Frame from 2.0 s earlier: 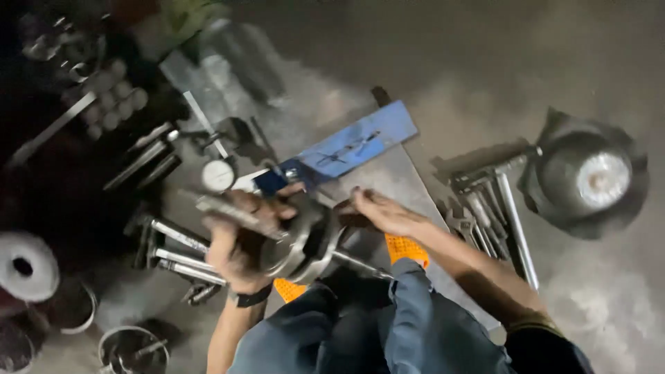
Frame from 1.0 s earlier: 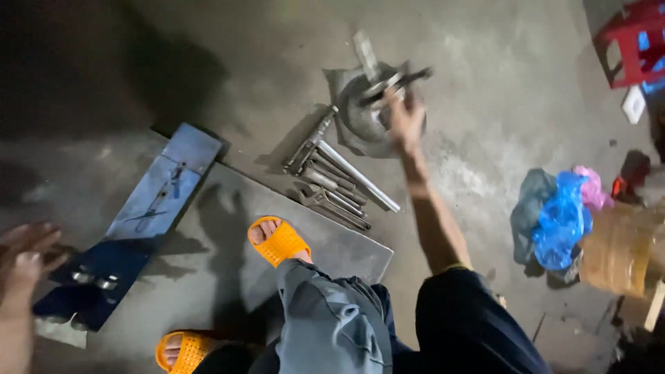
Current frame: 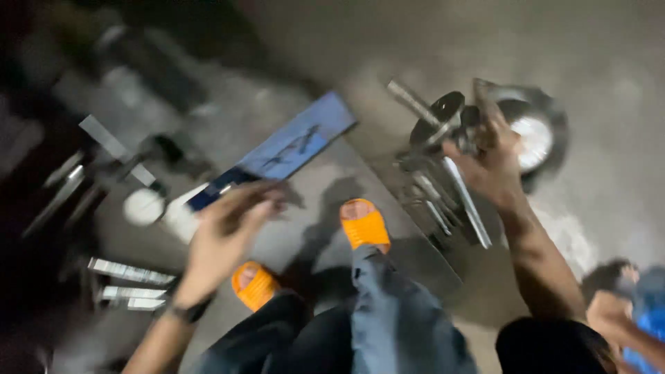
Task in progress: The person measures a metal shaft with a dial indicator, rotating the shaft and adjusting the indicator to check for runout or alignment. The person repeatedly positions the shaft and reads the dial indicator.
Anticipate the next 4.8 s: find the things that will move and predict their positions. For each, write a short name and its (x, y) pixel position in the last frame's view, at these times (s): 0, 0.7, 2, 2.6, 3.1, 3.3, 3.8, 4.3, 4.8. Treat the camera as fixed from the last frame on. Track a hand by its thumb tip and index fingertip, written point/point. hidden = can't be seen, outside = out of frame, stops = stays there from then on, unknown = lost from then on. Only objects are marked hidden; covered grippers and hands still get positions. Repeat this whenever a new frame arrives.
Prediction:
steel crankshaft with connecting rod: (445, 125) (186, 231) (245, 204) (248, 203) (254, 201) (247, 203) (239, 206) (243, 205) (248, 204)
left hand: (273, 205)/(273, 192) (167, 260)/(170, 261) (241, 250)/(241, 238) stops
right hand: (437, 149)/(459, 105) (211, 224)/(196, 213) (276, 160)/(287, 171) (286, 170)/(286, 163) (291, 156)/(296, 156) (286, 165)/(288, 165) (282, 175)/(271, 163) (287, 176)/(281, 165) (289, 167)/(288, 164)

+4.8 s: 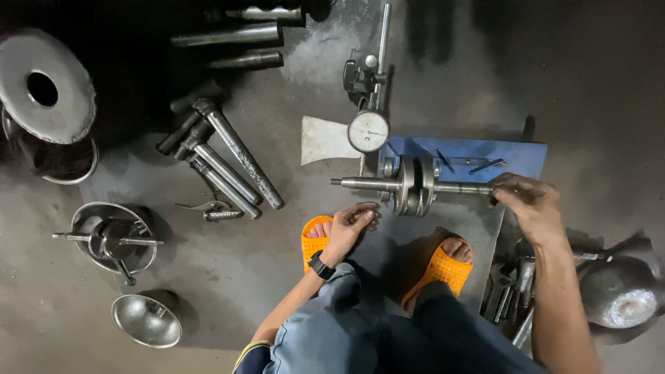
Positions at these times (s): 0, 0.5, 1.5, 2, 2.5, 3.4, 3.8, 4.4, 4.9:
steel crankshaft with connecting rod: (414, 186) (413, 187) (548, 322) (663, 289) outside (551, 289) (426, 210) (409, 195) (410, 189)
left hand: (372, 215)/(377, 206) (368, 201)/(368, 194) (528, 264)/(543, 266) (647, 272)/(656, 228) (516, 197)/(516, 176) (476, 282)/(469, 279) (374, 217)/(372, 216) (368, 199)/(364, 201) (364, 201)/(360, 195)
right hand: (496, 193)/(494, 188) (482, 212)/(489, 168) (498, 304)/(528, 234) outside outside (558, 338)/(622, 263) (458, 217)/(460, 208) (443, 199)/(443, 197) (452, 207)/(453, 173)

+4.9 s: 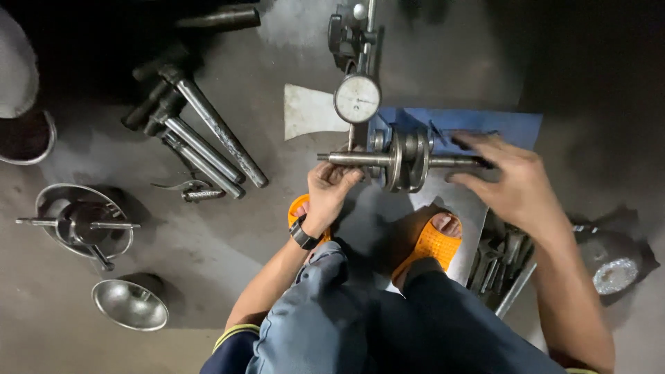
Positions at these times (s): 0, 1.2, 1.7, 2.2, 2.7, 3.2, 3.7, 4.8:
left hand: (359, 173)/(354, 168) (364, 195)/(368, 183) (364, 194)/(369, 184) (364, 194)/(369, 183) (363, 193)/(368, 182) stops
right hand: (453, 178)/(454, 141) (489, 175)/(489, 162) (499, 161)/(493, 165) (488, 180)/(491, 159) (490, 168)/(489, 165) (487, 181)/(492, 155) (489, 176)/(492, 162) (500, 165)/(498, 175)

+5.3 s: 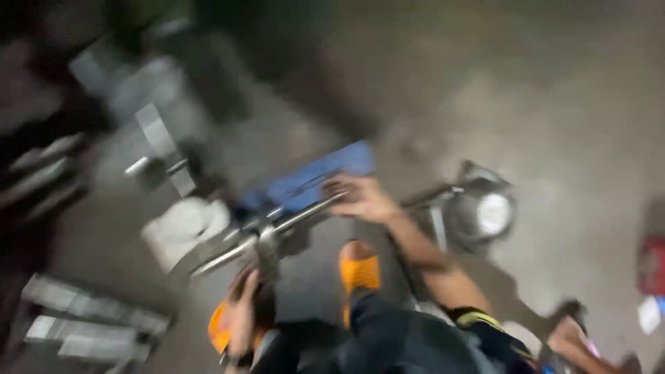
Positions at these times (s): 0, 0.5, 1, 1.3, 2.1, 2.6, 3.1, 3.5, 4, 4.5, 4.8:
steel crankshaft with connecting rod: (266, 241) (195, 260) (196, 292) (264, 240) (274, 234) (284, 233) (274, 237) (280, 233) (286, 230) (271, 237) (271, 237)
right hand: (332, 213)/(324, 188) (243, 223)/(234, 214) (246, 235)/(247, 237) (326, 215)/(323, 196) (330, 192)/(327, 198) (338, 208)/(335, 199) (335, 202)/(329, 203) (336, 212)/(334, 200) (344, 191)/(343, 194) (329, 208)/(322, 197) (329, 205)/(325, 203)

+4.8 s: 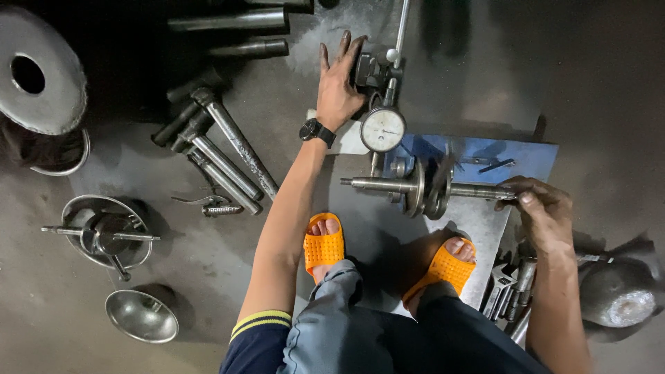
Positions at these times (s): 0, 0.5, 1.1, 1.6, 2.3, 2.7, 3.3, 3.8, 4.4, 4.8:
left hand: (363, 88)/(361, 37) (363, 88)/(360, 38) (363, 91)/(360, 38) (365, 90)/(360, 38) (359, 94)/(359, 37) (372, 204)/(368, 198) (385, 247)/(388, 229) (381, 245)/(386, 228) stops
right hand: (522, 198)/(507, 190) (518, 202)/(507, 180) (506, 206)/(508, 189) (521, 187)/(506, 195) (520, 202)/(507, 179) (510, 202)/(509, 193) (531, 200)/(511, 184) (509, 203)/(510, 193) (517, 208)/(513, 178) (520, 185)/(516, 186)

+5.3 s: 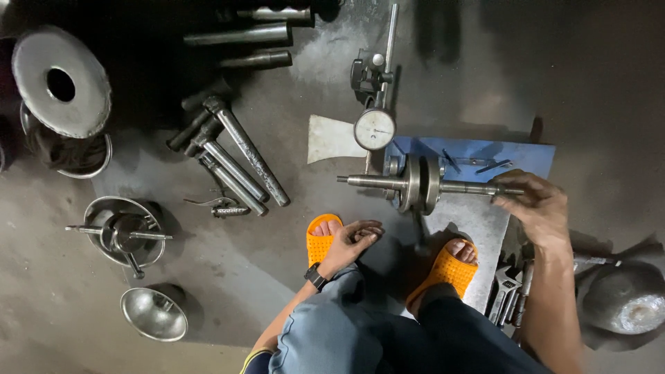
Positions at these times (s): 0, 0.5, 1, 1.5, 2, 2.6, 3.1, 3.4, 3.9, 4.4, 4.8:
steel crankshaft with connecting rod: (419, 185) (419, 185) (419, 185) (418, 186) (418, 184) (456, 257) (490, 283) (610, 286) outside outside outside
left hand: (376, 237)/(381, 223) (376, 237)/(379, 224) (376, 237)/(380, 223) (376, 238)/(380, 224) (369, 193)/(366, 193) (391, 232)/(429, 221) (447, 223)/(469, 225) outside (367, 143)/(386, 122) unknown
right hand: (496, 203)/(499, 186) (502, 190)/(506, 183) (506, 199)/(500, 176) (492, 204)/(496, 189) (454, 208)/(458, 168) (500, 282)/(483, 282) (578, 249)/(498, 203) (592, 279)/(567, 230) outside outside outside

